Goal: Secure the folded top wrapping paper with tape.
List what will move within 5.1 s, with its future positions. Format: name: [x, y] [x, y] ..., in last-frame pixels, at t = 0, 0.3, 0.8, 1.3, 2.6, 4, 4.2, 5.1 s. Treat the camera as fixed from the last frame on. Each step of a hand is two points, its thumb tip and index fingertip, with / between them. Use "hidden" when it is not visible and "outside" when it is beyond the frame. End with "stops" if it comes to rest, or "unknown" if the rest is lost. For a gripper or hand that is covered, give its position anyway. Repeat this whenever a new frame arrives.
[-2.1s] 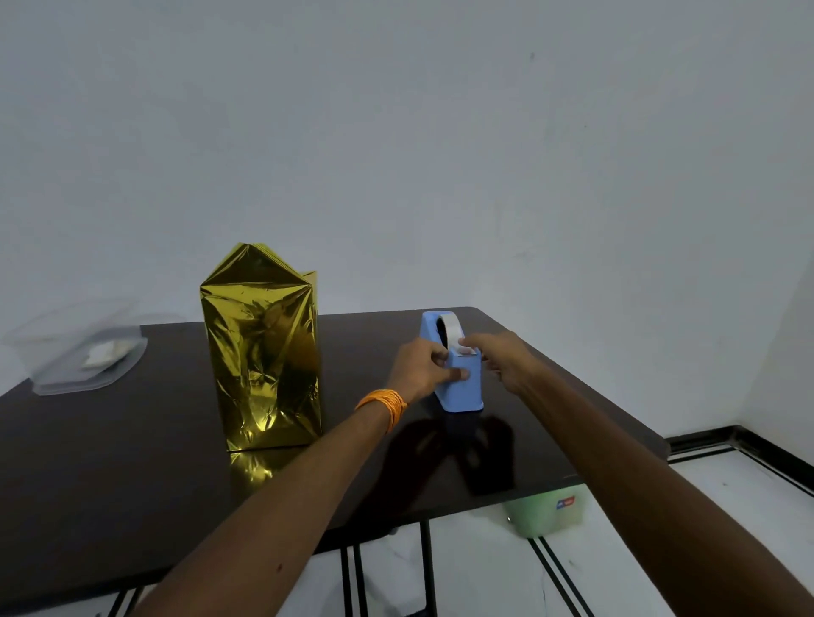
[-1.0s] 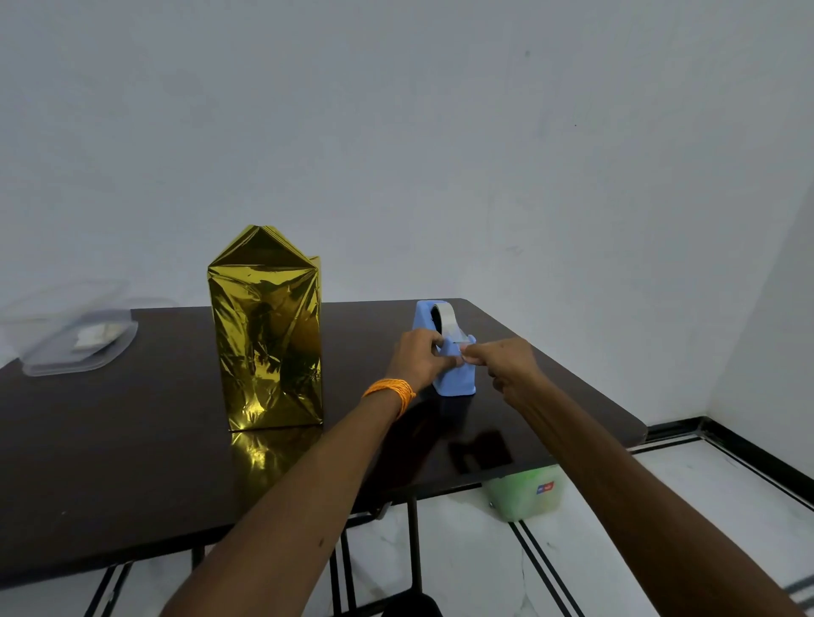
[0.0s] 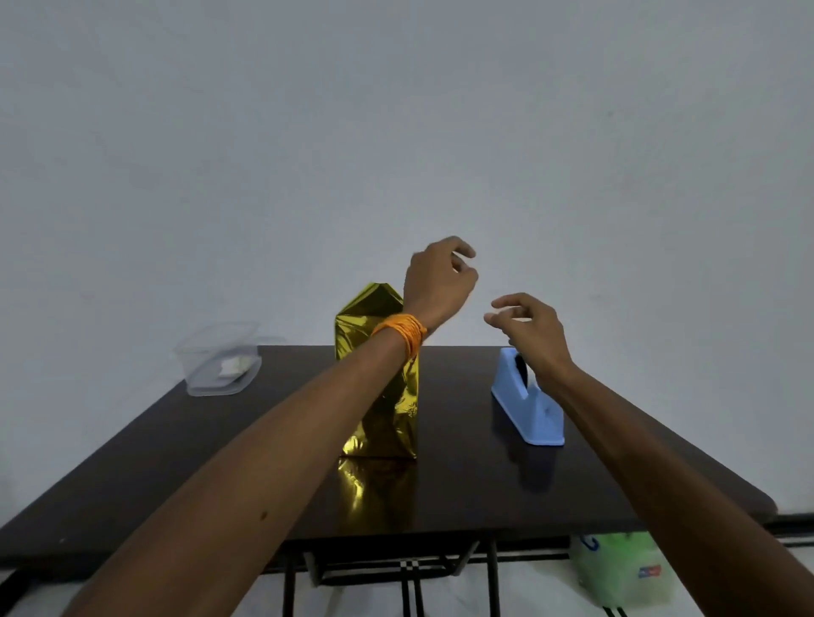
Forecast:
gold foil-wrapped box: [379, 379] [379, 379] [378, 379] [380, 382] [387, 393] stops
piece of clear tape: [491, 309] [424, 256] [395, 257] [404, 272] hidden [389, 298] [386, 303] hidden
left hand: [465, 268]/[472, 256] [371, 233]/[377, 236] [363, 302]/[362, 302] [348, 308]/[364, 300] [418, 346]/[395, 311] [423, 366]/[397, 313] [422, 367]/[397, 314] [398, 389]/[397, 310]
right hand: [487, 313]/[491, 304] [409, 293]/[421, 258] [380, 294]/[394, 259] [390, 309]/[401, 274] [405, 289]/[412, 279] [379, 289]/[388, 297] [376, 298]/[387, 304] [376, 304]/[399, 300]

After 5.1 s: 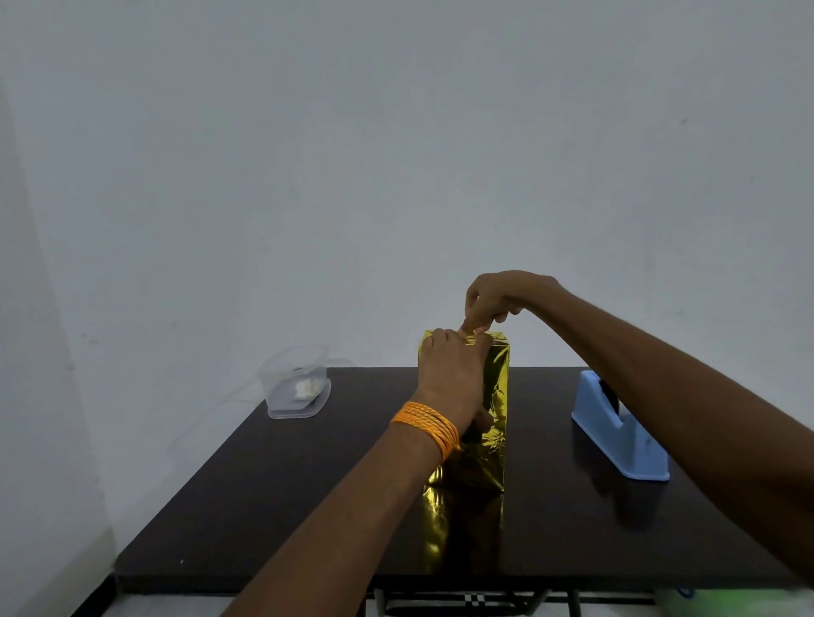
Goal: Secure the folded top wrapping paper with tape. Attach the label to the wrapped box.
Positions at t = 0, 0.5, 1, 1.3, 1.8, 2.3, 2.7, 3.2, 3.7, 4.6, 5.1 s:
gold foil-wrapped box: [478, 422] [476, 422] [466, 414] [462, 411] [464, 412] [464, 409] [465, 407] [463, 397] [467, 386] [469, 423] [469, 411]
left hand: [489, 417]/[482, 334] [493, 428]/[478, 324] [499, 357]/[455, 296] [455, 307]/[434, 311] [450, 329]/[439, 322] [424, 325]/[437, 324] [435, 370]/[434, 363] [437, 381]/[426, 367] [442, 363]/[449, 379] [440, 393]/[439, 409] [375, 365]/[373, 389]
right hand: [457, 328]/[478, 323] [469, 333]/[487, 347] [473, 337]/[479, 347] [471, 337]/[477, 346] [474, 336]/[476, 347] [485, 325]/[479, 346] [501, 377]/[485, 365] [489, 376]/[480, 366] [495, 374]/[485, 390] [489, 391]/[493, 411] [464, 342]/[476, 350]

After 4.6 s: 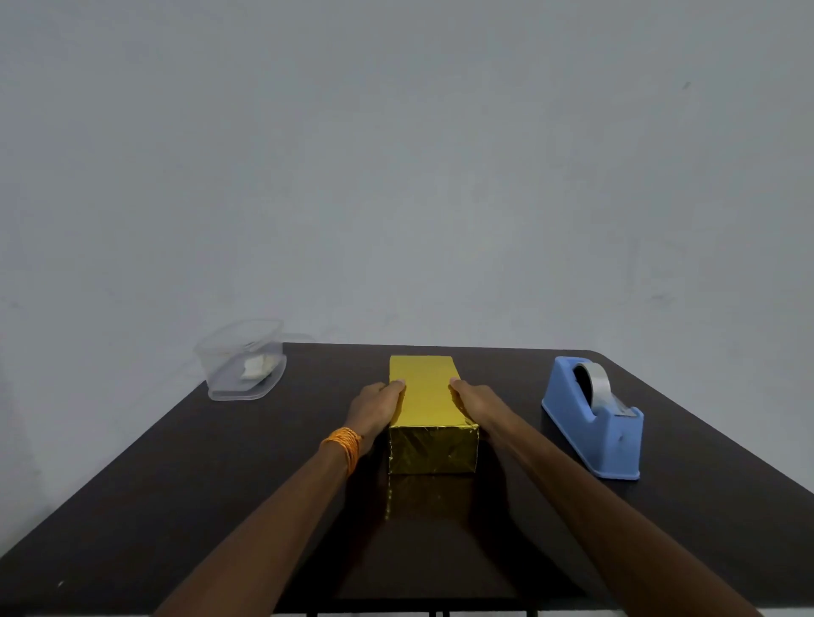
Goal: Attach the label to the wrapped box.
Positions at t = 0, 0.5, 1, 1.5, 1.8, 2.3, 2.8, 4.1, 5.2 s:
clear plastic container: [240, 357] [240, 357] [240, 357] [239, 354] [240, 369] [236, 420] stops
white printed gift label: hidden hidden hidden hidden hidden hidden [269, 414] [298, 347] [405, 340]
left hand: [400, 379]/[398, 396] [324, 347]/[322, 373] [179, 332]/[174, 335] [213, 339]/[203, 343] [203, 355]/[200, 359] [181, 389]/[183, 407] [164, 328]/[175, 339] [303, 317]/[318, 311] [300, 375]/[304, 374]
right hand: [454, 378]/[458, 398] [429, 324]/[443, 332] [253, 325]/[259, 327] [262, 342]/[258, 347] [274, 355]/[268, 360] [270, 385]/[282, 373] [253, 414]/[263, 400] [323, 320]/[319, 309] [440, 323]/[433, 327]

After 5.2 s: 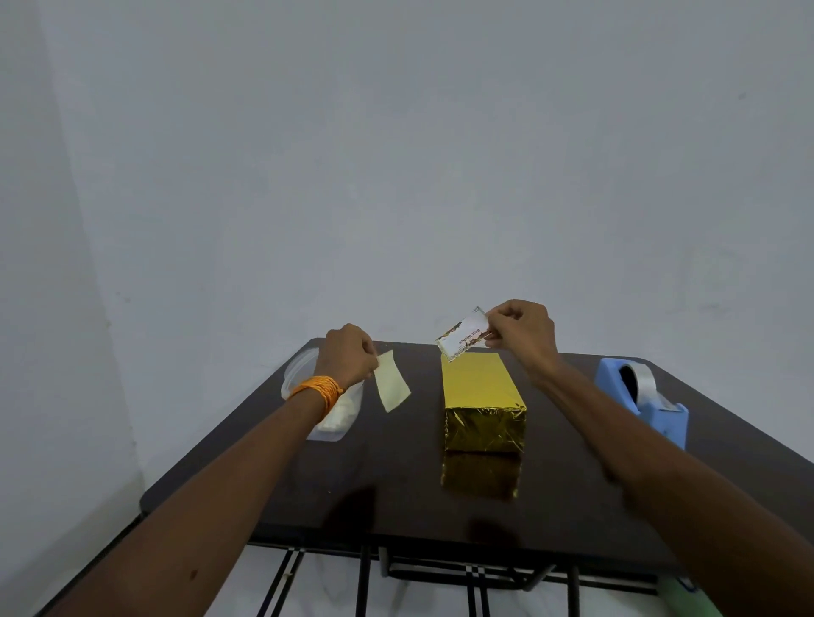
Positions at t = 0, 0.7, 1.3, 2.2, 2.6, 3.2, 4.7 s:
white printed gift label: [463, 333] [454, 358] [449, 329] [479, 321] [476, 328] [475, 349] [474, 364]
pale yellow label backing paper: [390, 380] [404, 409] stops
left hand: [372, 360]/[375, 360] [402, 369]/[402, 376] [422, 324]/[424, 325] [451, 314]/[449, 311] [447, 328]/[447, 326] [453, 347]/[450, 340] [465, 358]/[459, 355]
right hand: [495, 319]/[488, 322] [482, 344]/[475, 342] [472, 330]/[475, 326] [500, 323]/[501, 326] [497, 327]/[499, 329] [493, 352]/[500, 347] [498, 359]/[489, 361]

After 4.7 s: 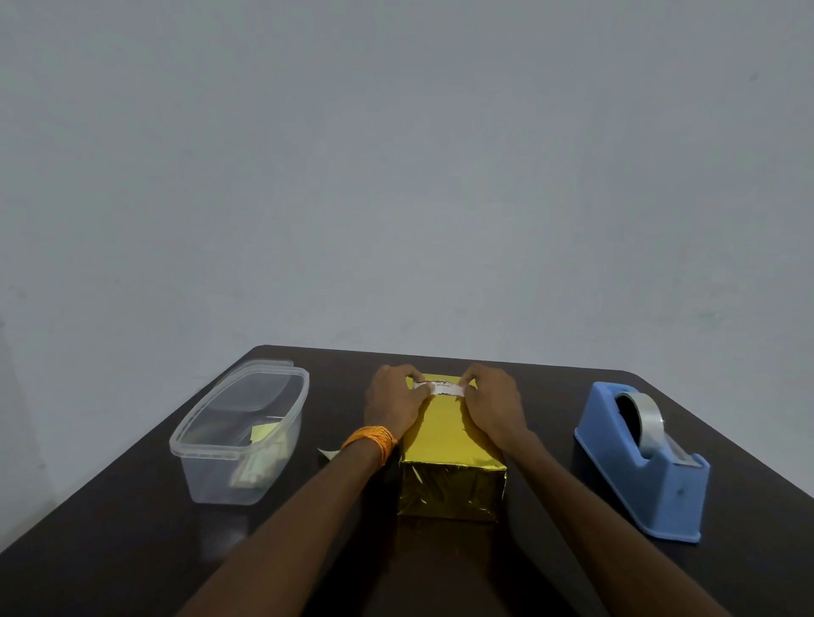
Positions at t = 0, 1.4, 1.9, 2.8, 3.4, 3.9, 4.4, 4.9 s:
clear plastic lid: [253, 387] [253, 387] [253, 387] [253, 387] [253, 387] [248, 385] [266, 330] [251, 378]
left hand: [431, 381]/[423, 377] [423, 381]/[415, 377] [409, 377]/[409, 381] [271, 300]/[279, 308] [205, 350]/[203, 362] [218, 402]/[217, 390] [227, 345]/[232, 346] [218, 365]/[220, 354]
right hand: [470, 382]/[460, 383] [473, 379]/[468, 387] [479, 378]/[470, 387] [357, 322]/[354, 324] [300, 333]/[308, 360] [283, 341]/[292, 370] [302, 299]/[292, 338] [291, 373]/[299, 376]

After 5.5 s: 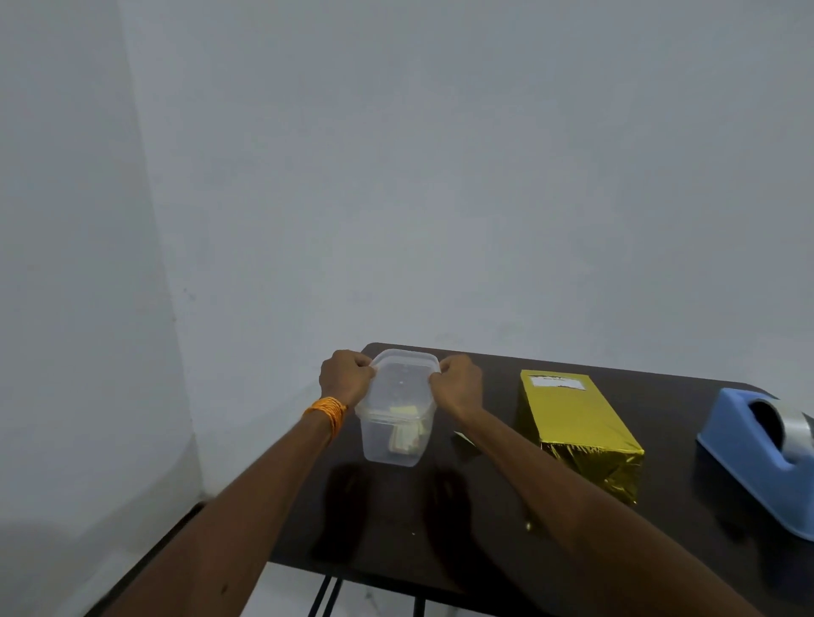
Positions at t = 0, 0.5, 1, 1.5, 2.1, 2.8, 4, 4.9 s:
clear plastic container: [397, 417] [397, 417] [397, 417] [397, 417] [397, 417] [397, 417] [404, 415] [383, 380]
clear plastic lid: [399, 383] [402, 384] [400, 382] [399, 383] [401, 385] [402, 382] [405, 381] [383, 353]
left hand: [371, 366]/[375, 366] [371, 366]/[373, 362] [376, 370]/[378, 356] [378, 368]/[379, 350] [385, 366]/[382, 352] [386, 363]/[380, 349] [376, 369]/[377, 384] [376, 395]/[363, 373]
right hand: [436, 376]/[434, 376] [429, 375]/[429, 372] [408, 380]/[439, 367] [405, 372]/[446, 356] [401, 369]/[439, 356] [400, 367]/[433, 359] [393, 393]/[422, 388] [377, 402]/[390, 379]

